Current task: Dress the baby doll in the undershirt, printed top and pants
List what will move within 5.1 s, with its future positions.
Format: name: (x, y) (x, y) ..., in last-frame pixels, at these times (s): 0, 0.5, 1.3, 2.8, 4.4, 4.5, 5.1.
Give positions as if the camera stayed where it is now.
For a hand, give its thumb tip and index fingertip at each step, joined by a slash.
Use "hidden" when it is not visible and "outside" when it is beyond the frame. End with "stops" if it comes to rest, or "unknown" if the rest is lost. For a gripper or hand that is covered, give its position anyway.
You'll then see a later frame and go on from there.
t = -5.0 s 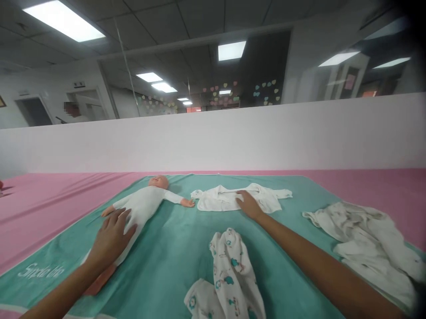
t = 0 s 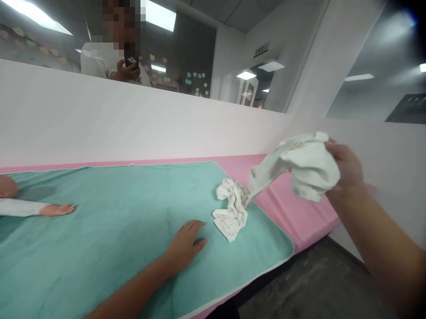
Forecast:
white wrap top with faint print: (303, 164) (217, 186) (160, 226) (125, 225) hidden hidden hidden
right hand: (322, 146)/(319, 143) (241, 123)/(237, 123) (193, 217)/(194, 212) (199, 192)/(190, 185) (215, 269)/(227, 260) (223, 230)/(229, 234) (221, 209)/(209, 200)

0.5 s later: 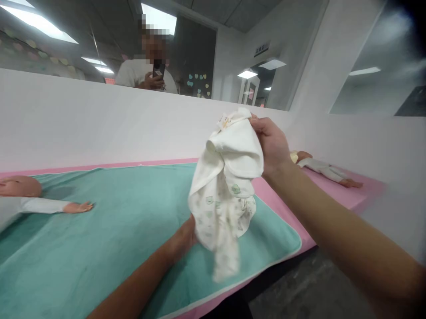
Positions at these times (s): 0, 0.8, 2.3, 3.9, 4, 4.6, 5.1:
white wrap top with faint print: (226, 182) (181, 216) (152, 214) (148, 286) (152, 235) (136, 272) (111, 298)
right hand: (248, 123)/(245, 123) (203, 212)/(203, 208) (211, 186)/(203, 180) (231, 249)/(240, 243) (237, 215)/(242, 219) (233, 199)/(222, 192) (229, 187)/(218, 184)

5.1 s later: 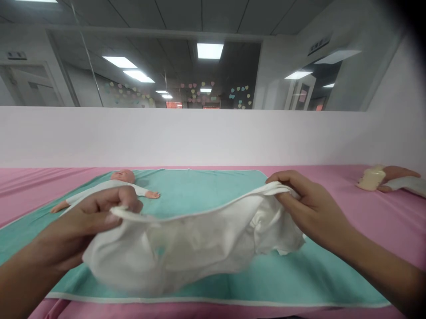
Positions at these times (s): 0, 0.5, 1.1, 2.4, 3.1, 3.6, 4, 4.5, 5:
white wrap top with faint print: (200, 244) (279, 259) (225, 224) (205, 235) (202, 204) (200, 201) (205, 200) (201, 201) (201, 202)
left hand: (136, 207)/(134, 213) (263, 274)/(257, 268) (196, 201)/(194, 212) (174, 192)/(169, 201) (190, 188)/(188, 187) (182, 192)/(182, 195) (180, 181)/(179, 182) (181, 205)/(183, 203) (156, 199)/(152, 198)
right hand: (280, 192)/(268, 188) (271, 195)/(268, 201) (296, 190)/(272, 182) (236, 201)/(231, 198) (222, 188)/(220, 184) (205, 208)/(203, 200) (208, 204)/(205, 197) (225, 195)/(224, 191) (241, 196)/(245, 201)

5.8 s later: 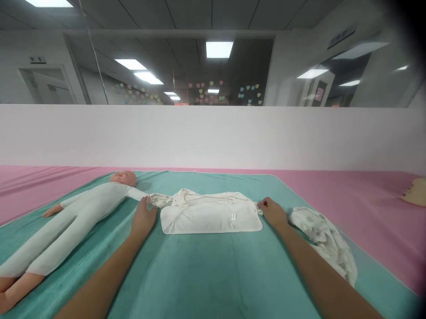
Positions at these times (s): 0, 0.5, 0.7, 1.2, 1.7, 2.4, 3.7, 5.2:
white wrap top with faint print: (210, 214) (207, 212) (207, 210) (209, 209) (214, 209) (202, 209) (207, 210) (212, 218)
left hand: (155, 205)/(149, 196) (177, 214)/(175, 206) (169, 205)/(170, 207) (167, 203)/(170, 209) (184, 217)/(182, 204) (163, 202)/(164, 206) (198, 230)/(200, 229) (193, 225)/(189, 235)
right hand: (262, 203)/(263, 207) (206, 224)/(204, 212) (186, 216)/(187, 207) (186, 198)/(185, 192) (192, 194)/(189, 193) (211, 204)/(215, 197) (238, 230)/(239, 232) (262, 232)/(257, 239)

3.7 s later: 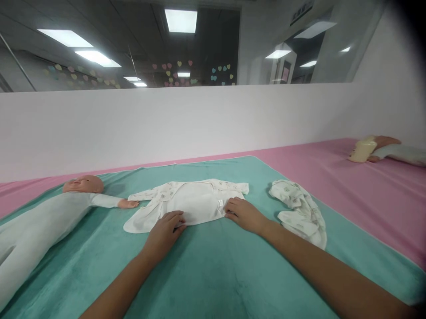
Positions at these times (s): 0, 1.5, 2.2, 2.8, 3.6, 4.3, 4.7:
white wrap top with faint print: (192, 202) (197, 210) (194, 215) (197, 214) (201, 211) (194, 210) (189, 210)
left hand: (185, 224)/(187, 223) (177, 222)/(174, 232) (166, 224)/(171, 214) (173, 221)/(177, 211) (191, 215)/(193, 210) (218, 183)/(215, 176) (216, 185)/(212, 181)
right hand: (226, 214)/(227, 216) (248, 211)/(244, 219) (248, 208)/(242, 215) (242, 182)/(242, 180) (241, 173)/(245, 179) (244, 178)/(240, 170) (222, 186)/(219, 181)

